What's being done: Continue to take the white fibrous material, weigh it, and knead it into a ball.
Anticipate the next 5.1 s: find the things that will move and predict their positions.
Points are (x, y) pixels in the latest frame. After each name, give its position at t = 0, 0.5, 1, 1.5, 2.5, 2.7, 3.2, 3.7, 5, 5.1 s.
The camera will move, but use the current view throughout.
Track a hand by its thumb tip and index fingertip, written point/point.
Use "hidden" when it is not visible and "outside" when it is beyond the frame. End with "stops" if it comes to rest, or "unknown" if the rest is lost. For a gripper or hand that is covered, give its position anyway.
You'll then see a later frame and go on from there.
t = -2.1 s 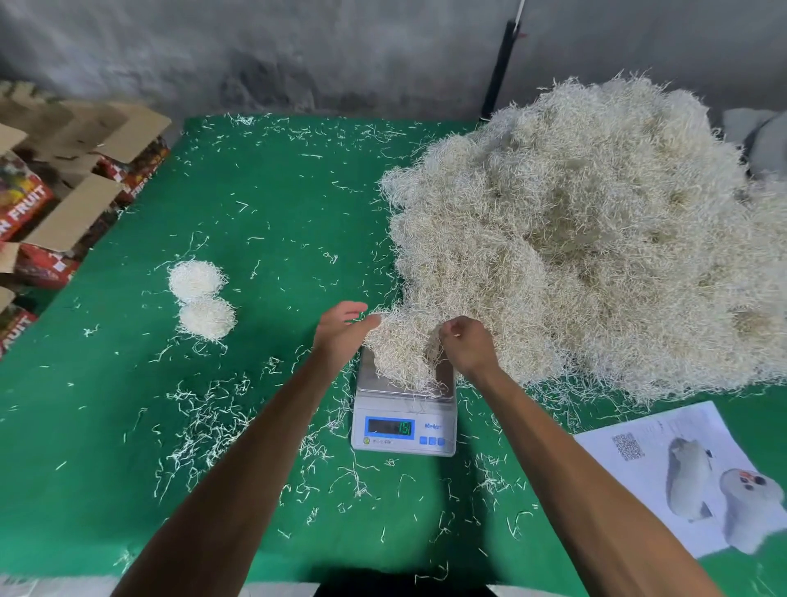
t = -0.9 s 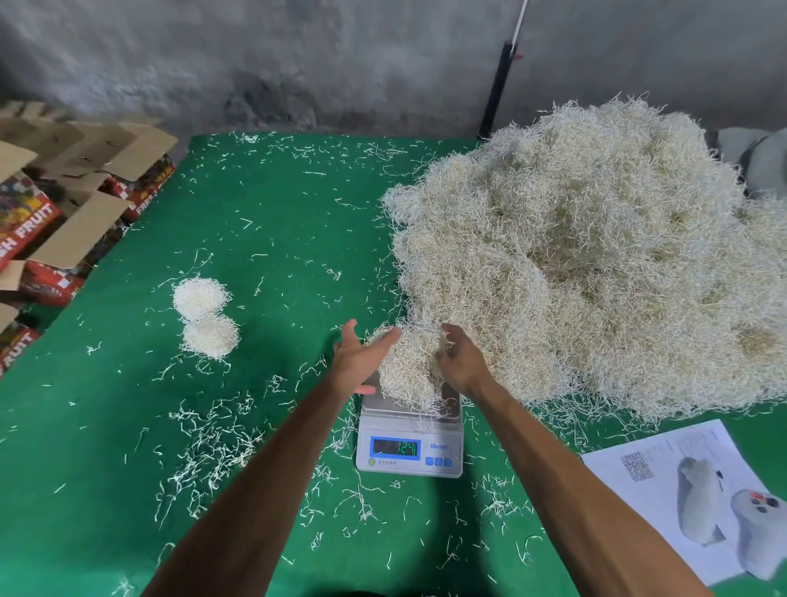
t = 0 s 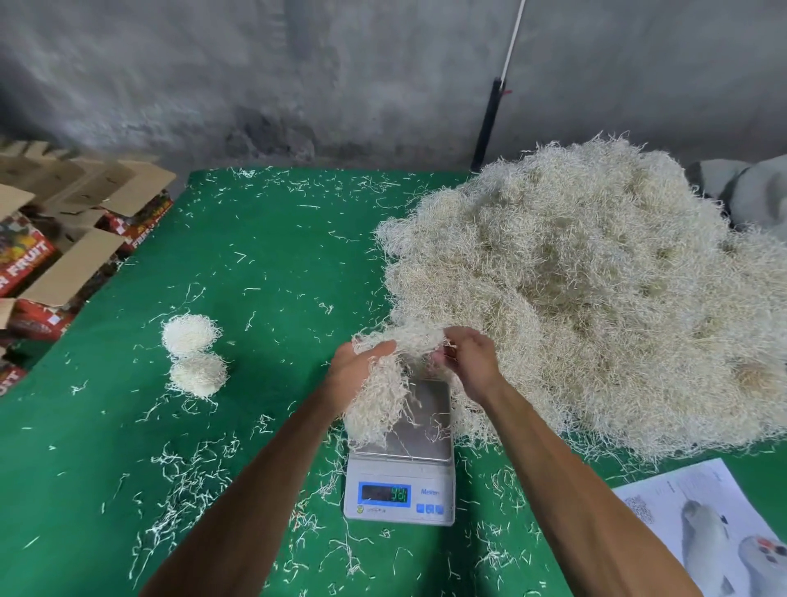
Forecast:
white fibre clump: (380, 389) (386, 396) (382, 405) (403, 407) (388, 378) (399, 363) (409, 411) (404, 416) stops
left hand: (398, 340)/(351, 340) (369, 367)/(376, 366) (394, 359)/(396, 364) (448, 352)/(400, 342) (381, 340)/(388, 337) (380, 318)/(387, 333) (383, 382)/(373, 390) (374, 380)/(367, 377) (370, 381)/(363, 379) (380, 384)/(372, 386)
right hand: (446, 337)/(440, 338) (438, 334)/(425, 339) (461, 335)/(457, 330) (474, 297)/(469, 291) (494, 282)/(501, 271) (475, 313)/(477, 316) (416, 386)/(434, 372) (433, 371)/(455, 377) (425, 375)/(451, 369) (416, 384)/(437, 374)

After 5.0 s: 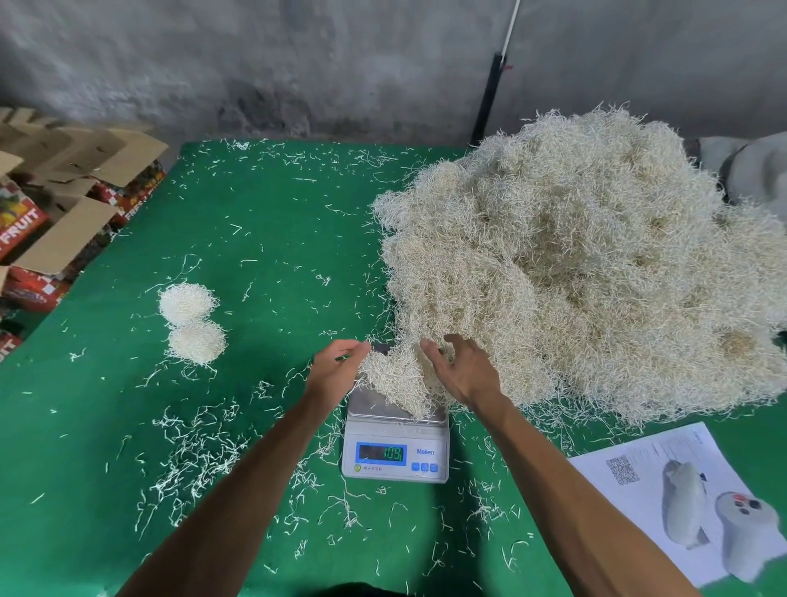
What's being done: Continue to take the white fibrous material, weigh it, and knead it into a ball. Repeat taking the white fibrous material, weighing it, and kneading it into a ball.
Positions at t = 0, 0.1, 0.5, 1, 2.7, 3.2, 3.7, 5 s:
white fibre clump: (400, 378) (401, 381) (392, 348) (375, 320) (308, 314) (171, 367) (171, 385) (171, 385)
left hand: (367, 344)/(361, 344) (378, 347)/(370, 351) (390, 320)/(391, 335) (369, 301)/(379, 311) (303, 279)/(335, 279) (112, 352)/(143, 364) (240, 299)/(273, 306) (407, 208)/(408, 232)
right hand: (422, 338)/(447, 336) (413, 348)/(434, 341) (408, 322)/(399, 334) (358, 307)/(359, 306) (306, 288)/(292, 283) (239, 319)/(244, 315) (301, 302)/(305, 295) (458, 163)/(460, 170)

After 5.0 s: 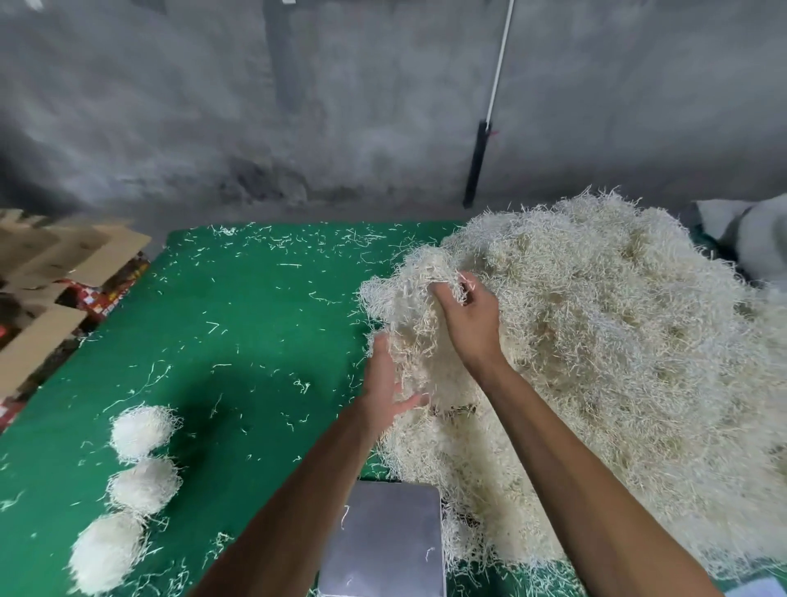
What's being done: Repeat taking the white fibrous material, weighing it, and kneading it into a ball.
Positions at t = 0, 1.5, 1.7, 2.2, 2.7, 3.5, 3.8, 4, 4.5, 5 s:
white fibre clump: (416, 308) (299, 353) (292, 363) (325, 386) (361, 477) (360, 532) (357, 533) (357, 533) (357, 533) (367, 537)
left hand: (381, 329)/(387, 346) (270, 360)/(290, 354) (274, 370)/(292, 359) (305, 375)/(331, 379) (352, 434)/(365, 441) (317, 490)/(313, 504) (314, 495)/(308, 516) (313, 498)/(308, 521) (311, 501)/(305, 516) (367, 471)/(353, 462)
right hand: (433, 284)/(438, 287) (468, 328)/(450, 343) (484, 328)/(467, 326) (429, 348)/(442, 324) (353, 458)/(369, 427) (377, 492)/(406, 487) (372, 499)/(411, 456) (371, 503)/(411, 457) (367, 508)/(406, 460) (391, 485)/(379, 535)

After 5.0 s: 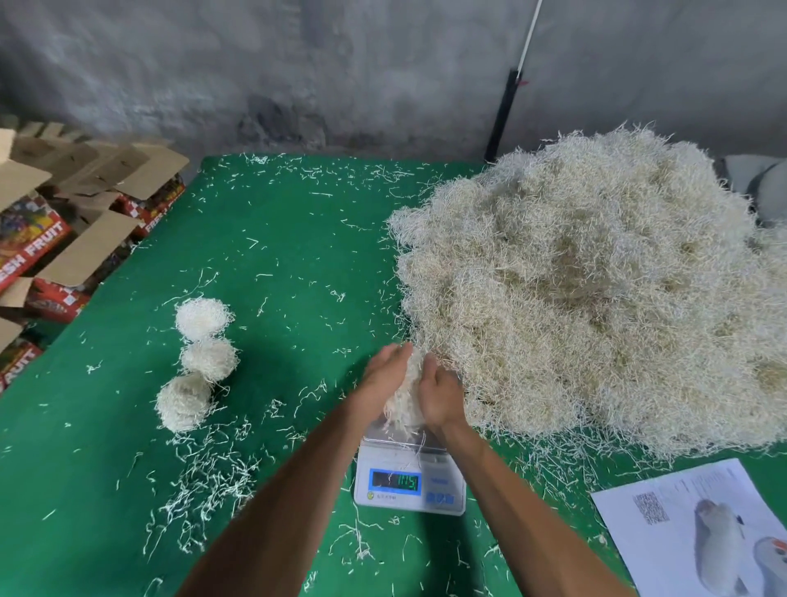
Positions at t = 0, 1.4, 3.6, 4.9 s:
white fibre clump: (407, 394) (318, 334) (253, 394) (254, 393)
left hand: (411, 341)/(394, 342) (327, 326)/(339, 325) (220, 353)/(247, 355) (280, 336)/(288, 348)
right hand: (430, 352)/(416, 394) (320, 332)/(309, 304) (214, 339)/(212, 350) (332, 345)/(336, 334)

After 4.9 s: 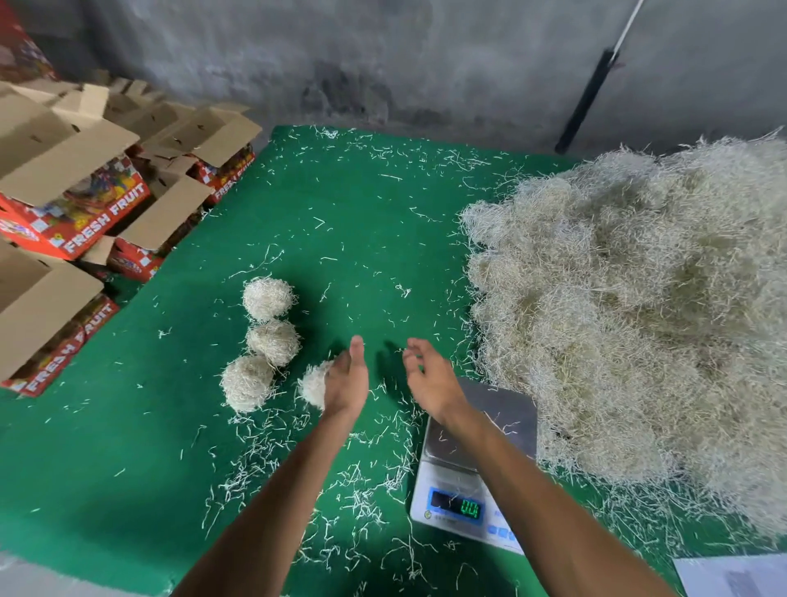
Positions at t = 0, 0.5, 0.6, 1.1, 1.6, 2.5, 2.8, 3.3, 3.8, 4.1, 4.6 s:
white fibre clump: hidden hidden hidden hidden (519, 332) (588, 219) (569, 226) (505, 257) (535, 322) (521, 323) (501, 309)
left hand: (355, 337)/(358, 347) (377, 346)/(363, 364) (404, 341)/(400, 358) (529, 314)/(512, 313) (517, 305)/(508, 307) (572, 193)/(571, 230) (551, 204)/(572, 211) (507, 242)/(516, 253) (557, 306)/(535, 260) (514, 298)/(507, 306) (492, 331)/(502, 276)
right hand: (406, 353)/(409, 339) (418, 360)/(418, 346) (426, 356)/(426, 344) (534, 316)/(546, 306) (530, 331)/(548, 317) (611, 197)/(605, 217) (576, 255)/(596, 232) (552, 274)/(577, 294) (566, 291)/(577, 293) (566, 280)/(560, 294) (582, 253)/(595, 234)

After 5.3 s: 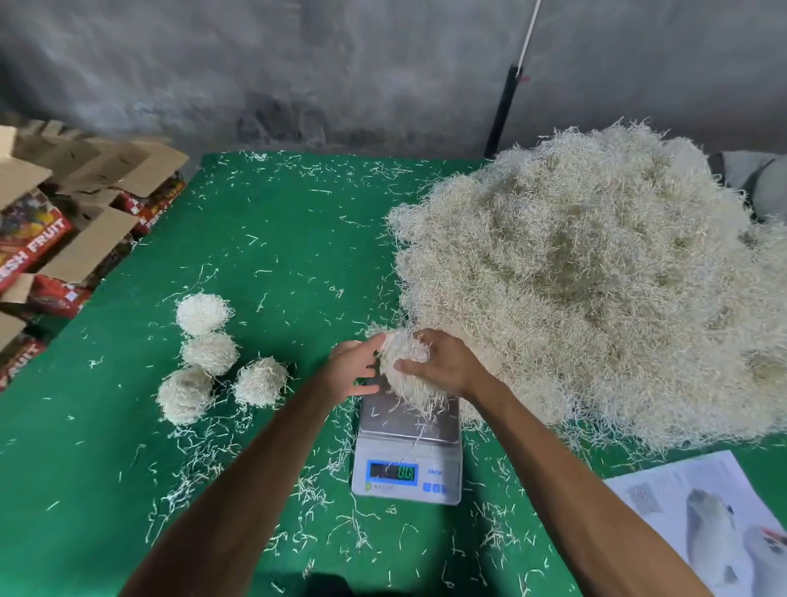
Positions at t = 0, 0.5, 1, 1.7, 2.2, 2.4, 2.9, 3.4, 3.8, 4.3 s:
white fibre clump: (411, 369) (405, 389) (405, 389) (405, 389) (405, 389) (405, 389) (404, 369) (388, 353) (387, 352) (405, 371)
left hand: (386, 332)/(375, 348) (363, 348)/(360, 353) (370, 336)/(376, 349) (370, 347)/(371, 363) (372, 350)/(367, 347) (377, 347)/(360, 347) (410, 338)/(370, 335) (363, 325)/(350, 318) (379, 317)/(363, 314) (429, 318)/(396, 322)
right hand: (395, 362)/(415, 334) (455, 340)/(448, 353) (453, 340)/(444, 348) (446, 335)/(445, 329) (435, 344)/(440, 337) (434, 351)/(438, 354) (434, 321)/(428, 331) (429, 292)/(430, 306) (424, 282)/(409, 285) (425, 287)/(420, 288)

